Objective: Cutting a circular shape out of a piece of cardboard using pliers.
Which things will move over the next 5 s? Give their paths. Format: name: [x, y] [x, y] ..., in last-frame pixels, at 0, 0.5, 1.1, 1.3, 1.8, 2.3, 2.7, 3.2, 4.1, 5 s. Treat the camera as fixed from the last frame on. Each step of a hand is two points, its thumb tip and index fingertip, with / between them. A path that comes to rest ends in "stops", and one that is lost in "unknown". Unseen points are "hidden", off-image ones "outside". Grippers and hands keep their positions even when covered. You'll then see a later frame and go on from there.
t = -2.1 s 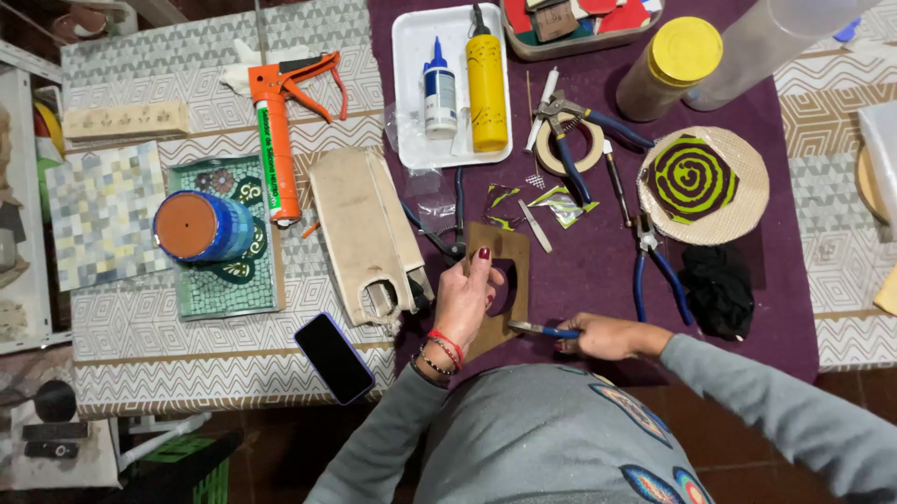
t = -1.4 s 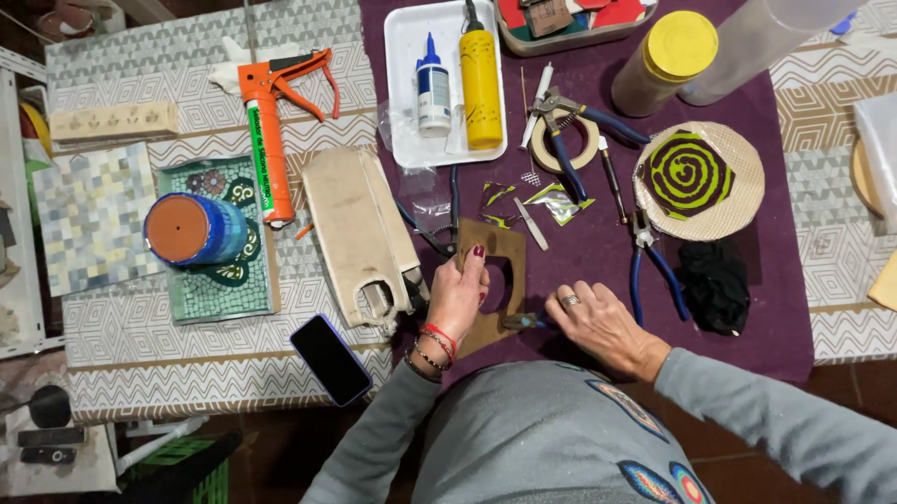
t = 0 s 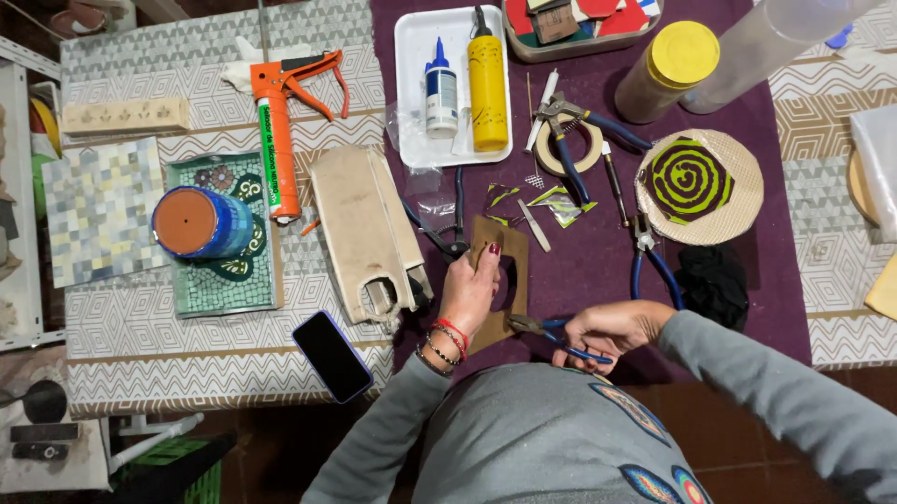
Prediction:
brown cardboard frame with oval cutout: [499, 281] [500, 279] [500, 281] [501, 281] [499, 282] [499, 282] [498, 284] [487, 316] [497, 335] [501, 323]
blue-handled pliers: [549, 330] [549, 323] [550, 322] [549, 322] [548, 324] [544, 322] [579, 324] [619, 300] [574, 231] [562, 310]
left hand: [495, 244]/[498, 278] [497, 245]/[499, 279] [496, 248]/[498, 280] [496, 250]/[497, 280] [495, 251]/[495, 277] [496, 251]/[497, 273] [486, 248]/[497, 277] [409, 301]/[433, 305] [497, 402]/[446, 319] [479, 337]/[506, 348]
right hand: [571, 350]/[563, 360] [566, 334]/[567, 354] [558, 340]/[574, 349] [568, 338]/[574, 349] [572, 337]/[578, 326] [576, 312]/[564, 297] [592, 351]/[593, 324] [595, 321]/[596, 321] [554, 259]/[559, 256] [591, 338]/[590, 304]

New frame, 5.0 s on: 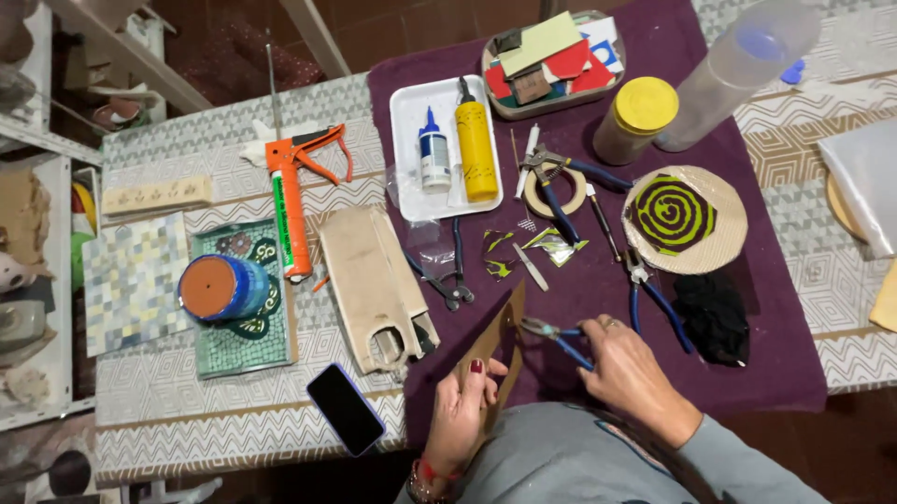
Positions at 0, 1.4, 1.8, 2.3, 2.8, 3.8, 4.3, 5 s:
right hand: [589, 364]/[585, 331] [584, 352]/[593, 322] [590, 351]/[595, 325] [595, 335]/[582, 302] [589, 355]/[593, 313] [588, 352]/[591, 319] [593, 336]/[588, 314] [585, 355]/[590, 313]

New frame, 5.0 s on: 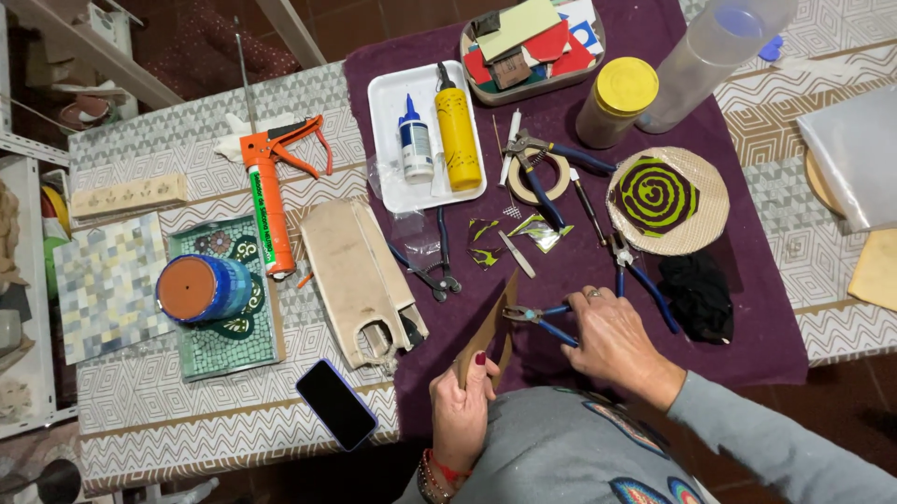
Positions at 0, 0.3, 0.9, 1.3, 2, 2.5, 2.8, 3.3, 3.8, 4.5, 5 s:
right hand: [573, 342]/[576, 300] [572, 341]/[578, 304] [578, 332]/[575, 306] [582, 334]/[564, 292] [575, 343]/[570, 299] [569, 343]/[579, 330] [573, 345]/[579, 315] [588, 344]/[592, 315] [570, 341]/[569, 300] [570, 340]/[577, 314] [571, 342]/[571, 309]

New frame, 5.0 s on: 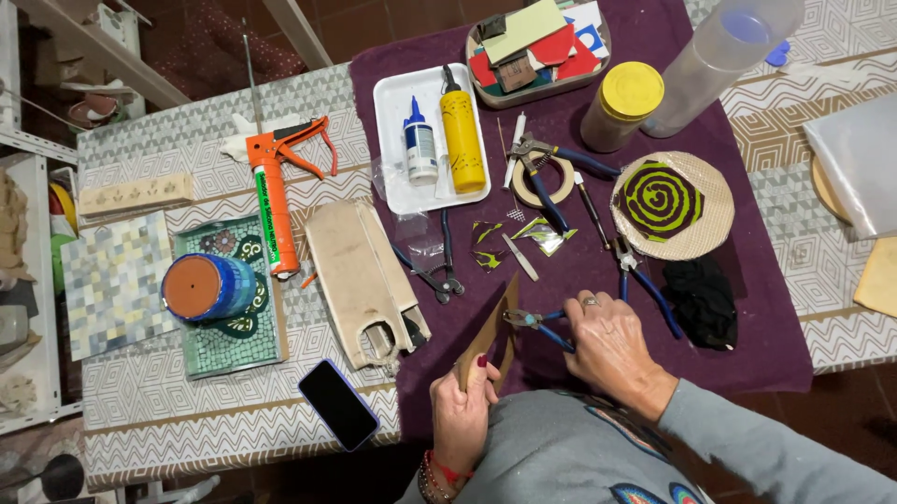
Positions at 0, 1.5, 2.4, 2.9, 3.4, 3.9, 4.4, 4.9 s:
right hand: [575, 345]/[576, 312] [575, 345]/[581, 318] [568, 317]/[566, 295] [570, 351]/[575, 315] [573, 351]/[584, 345] [579, 352]/[583, 320] [586, 338]/[573, 296] [586, 342]/[582, 297]

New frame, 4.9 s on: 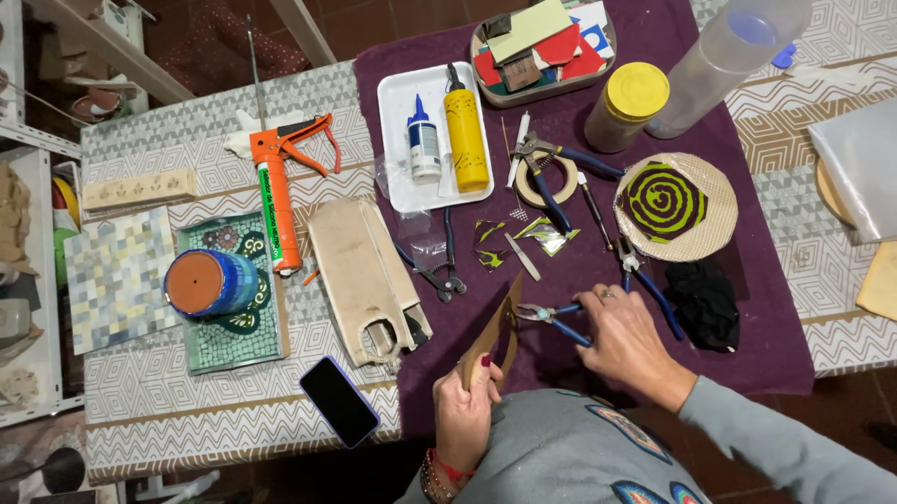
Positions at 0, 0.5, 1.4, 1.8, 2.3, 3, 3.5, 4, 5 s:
right hand: [587, 342]/[583, 296] [577, 350]/[581, 325] [587, 344]/[582, 306] [598, 339]/[596, 299] [581, 348]/[586, 320] [574, 356]/[585, 336] [577, 356]/[586, 348] [584, 357]/[586, 339] [587, 355]/[590, 329]

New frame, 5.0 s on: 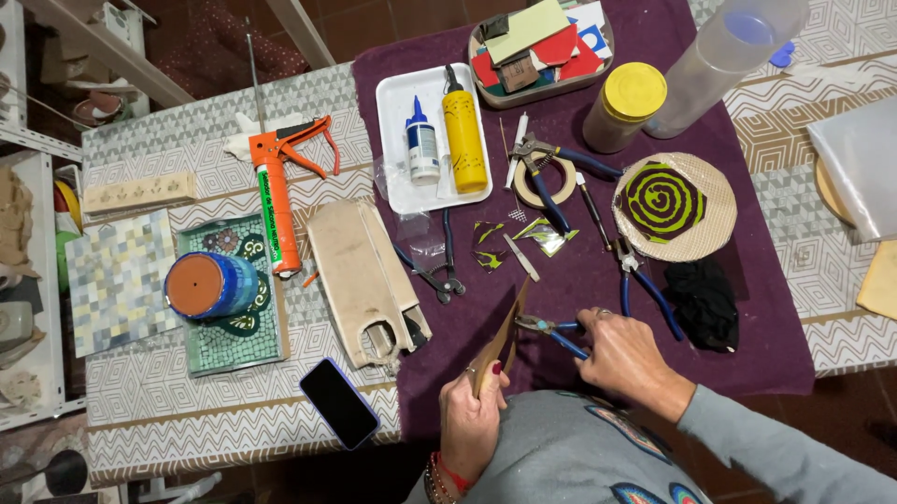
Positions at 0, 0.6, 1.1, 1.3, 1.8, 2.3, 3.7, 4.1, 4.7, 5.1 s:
right hand: [586, 356]/[589, 330] [588, 348]/[588, 321] [590, 338]/[577, 299] [587, 351]/[582, 305] [579, 351]/[585, 329] [581, 353]/[584, 347] [583, 354]/[588, 320] [579, 354]/[584, 342] [574, 356]/[583, 353] [577, 358]/[588, 360]

